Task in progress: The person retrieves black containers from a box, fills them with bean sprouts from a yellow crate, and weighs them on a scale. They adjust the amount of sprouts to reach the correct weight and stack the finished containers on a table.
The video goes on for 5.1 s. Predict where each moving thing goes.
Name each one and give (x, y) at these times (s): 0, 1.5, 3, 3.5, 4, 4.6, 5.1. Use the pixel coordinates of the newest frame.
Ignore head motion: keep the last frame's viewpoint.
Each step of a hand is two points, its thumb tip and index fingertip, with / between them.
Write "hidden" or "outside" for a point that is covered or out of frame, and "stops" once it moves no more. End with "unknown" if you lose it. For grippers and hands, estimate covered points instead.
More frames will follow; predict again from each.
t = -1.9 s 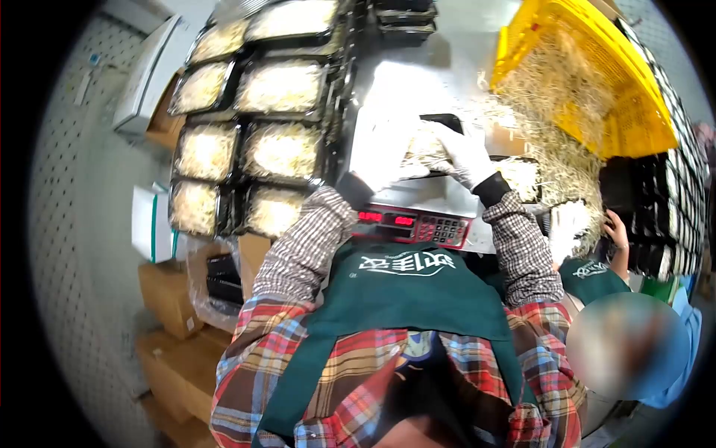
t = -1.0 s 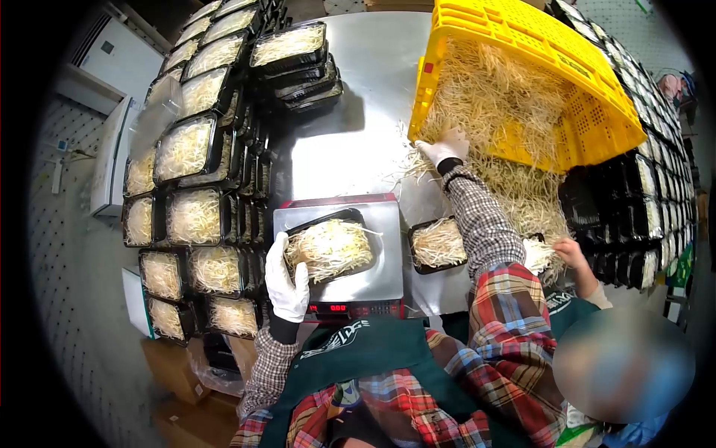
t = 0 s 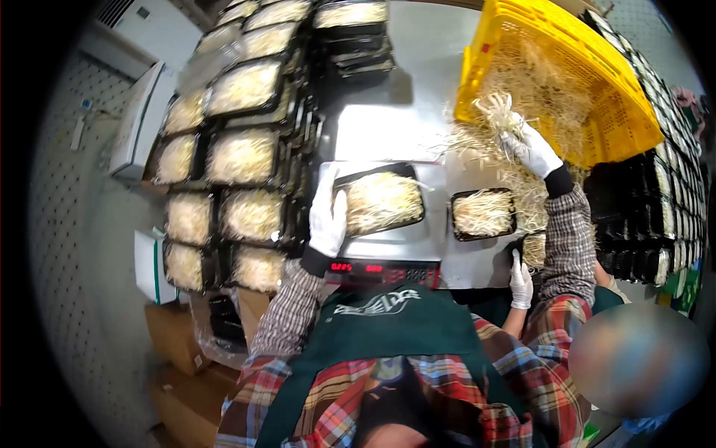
clear plastic lid: hidden hidden hidden hidden (205, 58) (248, 107) (342, 114)
clear plastic lid: hidden hidden hidden hidden (202, 62) (241, 116) (167, 90)
left hand: (340, 192)/(332, 167) (345, 196)/(339, 175) (203, 76)/(200, 74) (194, 71)/(192, 73) (193, 65)/(190, 64) (235, 147)/(236, 142) (179, 77)/(175, 76)
right hand: (501, 134)/(492, 124) (422, 179)/(420, 170) (446, 234)/(454, 215) (425, 216)/(429, 192) (415, 207)/(417, 182) (293, 69)/(293, 64) (442, 116)/(441, 116)

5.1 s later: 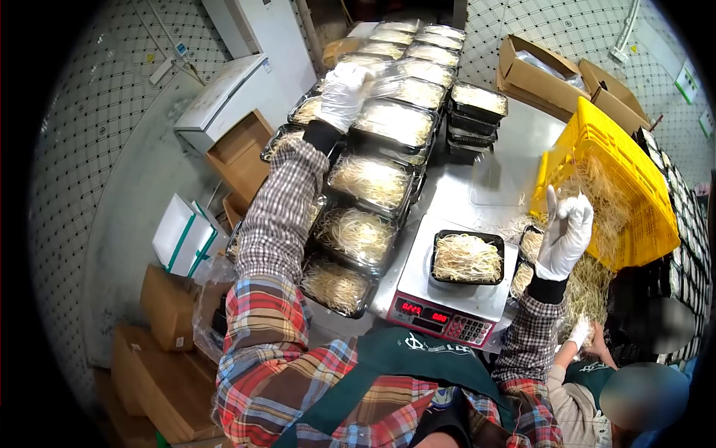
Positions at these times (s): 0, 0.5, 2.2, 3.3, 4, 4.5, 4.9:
clear plastic lid: (519, 185) (496, 209) (480, 257) (475, 264) (461, 263) stops
left hand: (374, 82)/(371, 79) (447, 196)/(444, 178) (477, 257)/(474, 230) (471, 256)/(472, 229) (444, 233)/(441, 228) (443, 237)/(447, 232) (445, 237)/(447, 232)
right hand: (577, 205)/(575, 205) (556, 264)/(566, 237) (499, 238)/(499, 230) (488, 280)/(491, 285) (480, 259)/(487, 237) (475, 261)/(479, 237) (471, 260)/(475, 238)

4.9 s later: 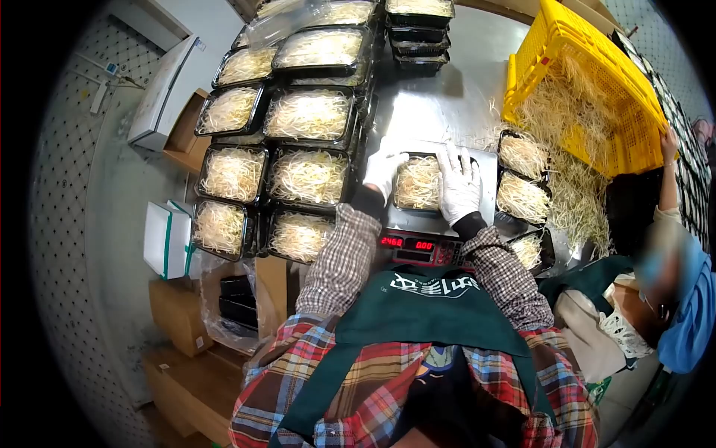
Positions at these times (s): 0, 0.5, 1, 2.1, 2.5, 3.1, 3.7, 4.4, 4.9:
black tray of bean sprouts: (431, 183) (438, 204) (434, 209) (444, 205) (465, 167) (424, 91) stops
black tray of bean sprouts: (522, 198) (522, 198) (522, 198) (522, 198) (522, 198) (522, 198) (532, 198) (448, 187) (435, 186)
clear plastic lid: (431, 181) (442, 206) (440, 214) (452, 202) (473, 163) (427, 89) stops
left hand: (406, 156)/(408, 150) (417, 183)/(413, 172) (424, 199)/(419, 178) (451, 159)/(451, 155) (459, 123)/(457, 124) (405, 105)/(406, 95) (418, 162)/(402, 138) (415, 168)/(405, 145) (447, 209)/(445, 167)
right hand: (442, 177)/(441, 152) (430, 168)/(426, 154) (469, 188)/(470, 178) (478, 171)/(479, 158) (502, 145)/(501, 141) (563, 208)/(563, 204) (558, 193)/(564, 199) (483, 177)/(488, 183) (447, 181)/(445, 163)

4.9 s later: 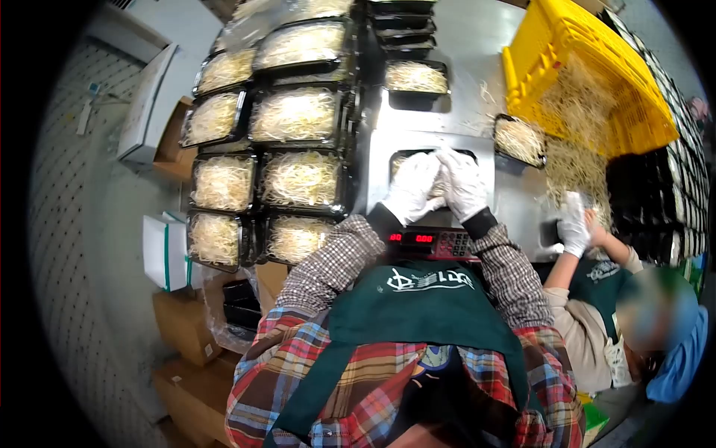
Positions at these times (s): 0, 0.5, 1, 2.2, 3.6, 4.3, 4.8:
black tray of bean sprouts: (432, 179) (435, 181) (435, 181) (435, 181) (434, 187) (448, 161) (432, 61)
clear plastic lid: (253, 25) (253, 25) (261, 22) (434, 156) (434, 185) (447, 159) (431, 61)
left hand: (446, 202)/(441, 158) (384, 121)/(378, 108) (248, 44)/(246, 39) (394, 150)/(391, 145) (404, 180)/(392, 170) (404, 174)/(396, 172) (395, 83)/(396, 77)
right hand: (444, 173)/(440, 154) (483, 155)/(479, 144) (475, 205)/(497, 164) (468, 152)/(468, 146) (449, 156)/(459, 133) (479, 186)/(487, 190) (457, 86)/(458, 81)

